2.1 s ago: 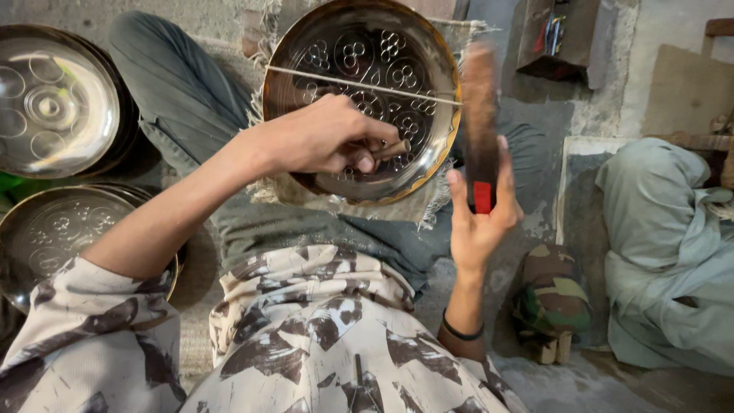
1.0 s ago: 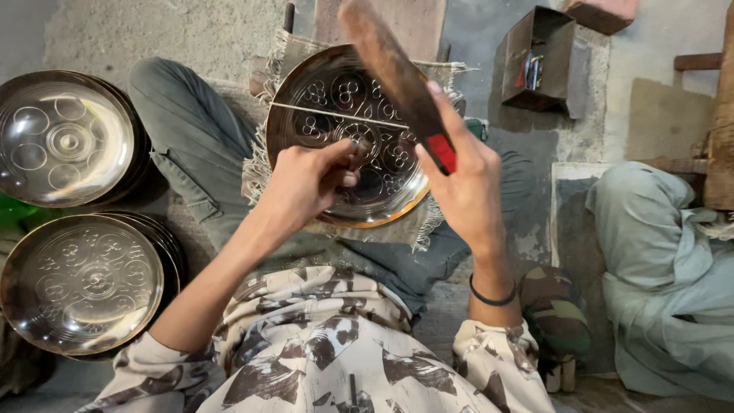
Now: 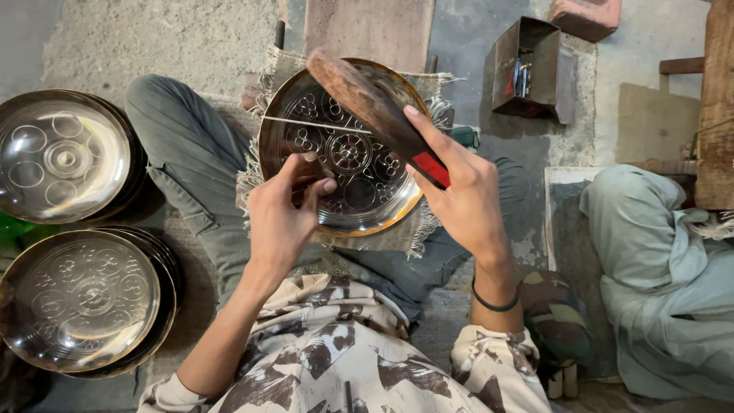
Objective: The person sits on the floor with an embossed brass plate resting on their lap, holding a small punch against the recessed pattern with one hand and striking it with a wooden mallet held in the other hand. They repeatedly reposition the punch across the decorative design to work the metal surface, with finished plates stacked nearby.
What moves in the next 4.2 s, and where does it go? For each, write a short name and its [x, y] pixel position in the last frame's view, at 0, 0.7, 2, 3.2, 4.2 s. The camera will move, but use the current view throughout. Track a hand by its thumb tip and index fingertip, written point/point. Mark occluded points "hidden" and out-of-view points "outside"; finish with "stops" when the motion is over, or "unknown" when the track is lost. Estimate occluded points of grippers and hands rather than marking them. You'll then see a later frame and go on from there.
wooden mallet with red tape: [378, 117] [383, 122] [372, 140] [357, 124] [326, 154]
small metal punch: [310, 168] [304, 168] [309, 169] [313, 166] [315, 185]
right hand: [406, 166]/[414, 108] [404, 170]/[420, 116] [396, 176]/[411, 131] [394, 165]/[402, 127] [390, 153]/[346, 109]

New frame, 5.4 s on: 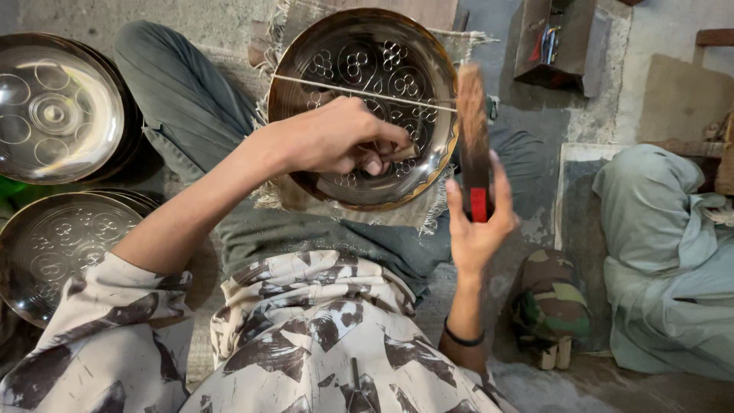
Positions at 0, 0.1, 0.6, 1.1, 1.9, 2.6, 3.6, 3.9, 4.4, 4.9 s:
wooden mallet with red tape: [474, 142] [451, 152] [452, 127] [373, 100] [359, 84] [358, 82] [403, 147] [396, 155] [479, 106] [499, 110]
small metal punch: [396, 155] [398, 155] [389, 148] [358, 129] [332, 132] [333, 128] [360, 155] [337, 148] [222, 152] [327, 142]
left hand: [355, 162]/[405, 148] [355, 164]/[400, 151] [358, 162]/[391, 140] [342, 152]/[362, 126] [336, 148]/[332, 124] [334, 149]/[333, 130] [352, 166]/[365, 145] [333, 165]/[343, 144] [254, 160]/[239, 154] [320, 155]/[336, 132]
right hand: [452, 184]/[493, 156] [454, 188]/[493, 160] [453, 175]/[489, 133] [425, 140]/[409, 75] [414, 127]/[397, 62] [431, 134]/[385, 73] [442, 179]/[453, 125] [423, 194]/[441, 144] [435, 164]/[468, 140] [446, 169]/[490, 148]

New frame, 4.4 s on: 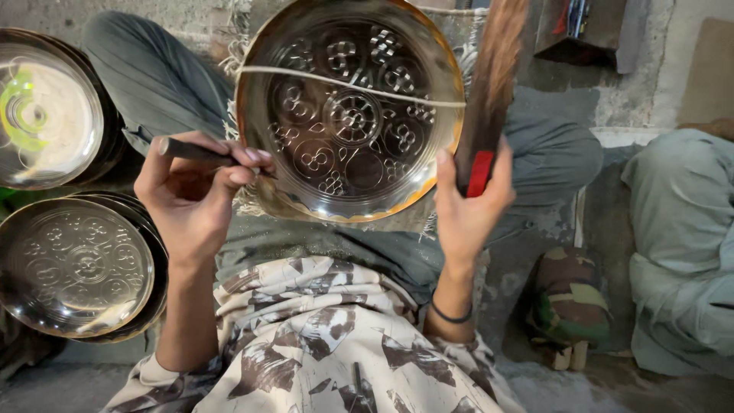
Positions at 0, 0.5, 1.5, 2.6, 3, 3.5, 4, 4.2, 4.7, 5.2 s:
wooden mallet with red tape: [491, 92] [513, 97] [416, 177] [549, 175] [517, 145] [373, 110] [352, 68] [346, 116] [549, 98] [496, 176]
small metal punch: [204, 154] [316, 140] [374, 172] [411, 168] [407, 164] [346, 144] [335, 137] [344, 149] [414, 160] [418, 181]
left hand: [240, 160]/[223, 155] [310, 154]/[325, 129] [354, 178]/[361, 168] [363, 169]/[397, 162] [359, 174]/[405, 158] [342, 165]/[350, 138] [343, 158]/[338, 131] [346, 158]/[348, 146] [365, 178]/[410, 154] [382, 184]/[428, 172]
right hand: [440, 158]/[478, 131] [452, 164]/[502, 140] [429, 221]/[468, 193] [470, 212]/[523, 185] [471, 193]/[510, 157] [447, 130]/[413, 80] [436, 109]/[391, 39] [417, 138]/[380, 83] [481, 173]/[517, 137] [465, 212]/[515, 190]

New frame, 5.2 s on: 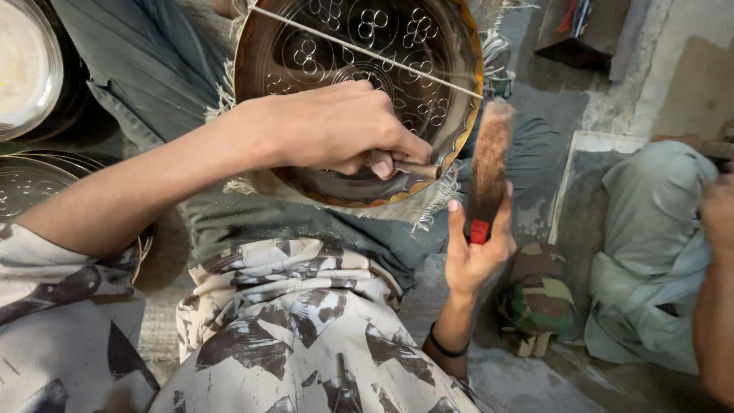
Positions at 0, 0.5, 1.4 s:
wooden mallet with red tape: [489, 170] [442, 165] [579, 131]
small metal punch: [415, 169] [406, 173] [398, 139]
left hand: [378, 168]/[426, 160] [382, 169]/[430, 165] [344, 154]/[401, 123]
right hand: [454, 204]/[506, 186] [447, 202]/[482, 192] [488, 176]/[569, 156]

